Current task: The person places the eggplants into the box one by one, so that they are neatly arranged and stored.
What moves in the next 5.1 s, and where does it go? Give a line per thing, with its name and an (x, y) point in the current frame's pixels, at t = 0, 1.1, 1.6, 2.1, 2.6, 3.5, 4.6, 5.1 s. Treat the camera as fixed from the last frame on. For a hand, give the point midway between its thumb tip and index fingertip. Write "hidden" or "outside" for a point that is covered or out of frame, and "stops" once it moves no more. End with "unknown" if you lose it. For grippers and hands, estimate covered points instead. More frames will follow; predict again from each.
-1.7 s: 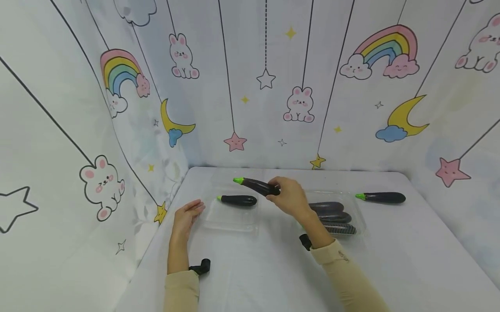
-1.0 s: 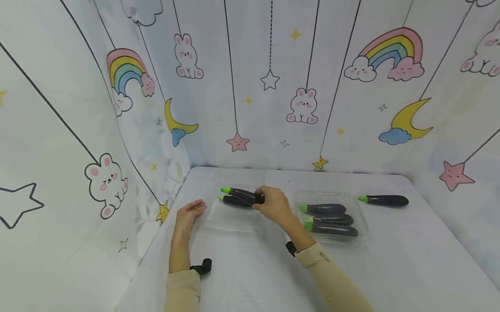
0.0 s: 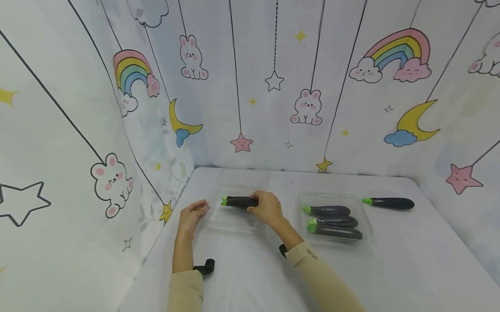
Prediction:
right hand: (250, 204) (249, 211) (250, 205) (264, 198) (284, 197) (329, 193) (378, 193) (391, 199)

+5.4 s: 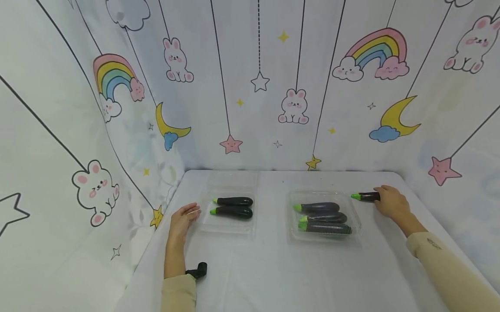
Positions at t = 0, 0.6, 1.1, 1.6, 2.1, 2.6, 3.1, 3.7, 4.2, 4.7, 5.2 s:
dark purple eggplant with green stem: (374, 197) (374, 198) (374, 194) (371, 187) (363, 183) (350, 178) (338, 177) (323, 178) (311, 179) (293, 182) (272, 185)
right hand: (381, 195) (380, 199) (379, 195) (376, 188) (369, 185) (358, 180) (345, 179) (330, 181) (317, 182) (298, 185) (277, 188)

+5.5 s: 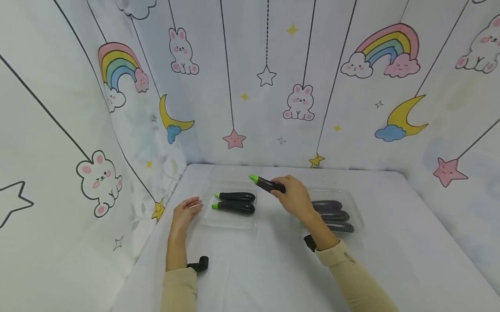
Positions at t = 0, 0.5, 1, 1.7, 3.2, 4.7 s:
dark purple eggplant with green stem: (268, 185) (250, 188) (233, 194) (227, 205) (234, 215) (234, 215)
left hand: (199, 202) (199, 202) (200, 202) (199, 203) (199, 201) (210, 183)
right hand: (273, 187) (255, 191) (238, 195) (231, 207) (246, 191) (265, 185)

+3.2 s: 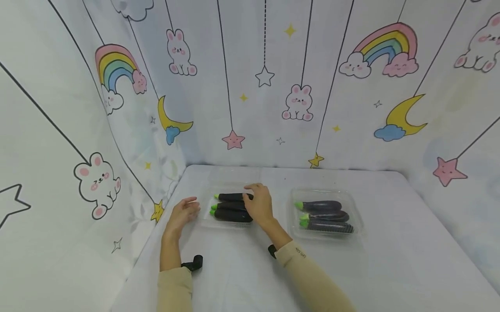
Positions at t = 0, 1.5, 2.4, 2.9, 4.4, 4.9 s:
left hand: (198, 202) (209, 184) (207, 182) (208, 184) stops
right hand: (245, 192) (264, 186) stops

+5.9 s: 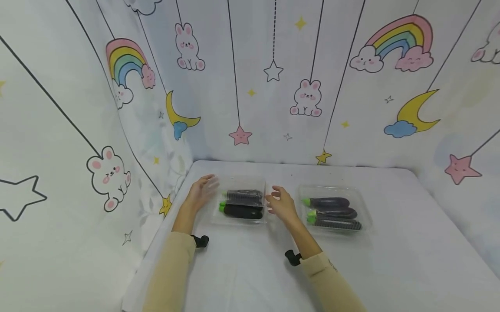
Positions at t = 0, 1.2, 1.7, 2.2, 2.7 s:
left hand: (210, 178) (203, 210) (204, 214) (204, 216) unknown
right hand: (270, 191) (266, 215) (263, 222) (264, 222) unknown

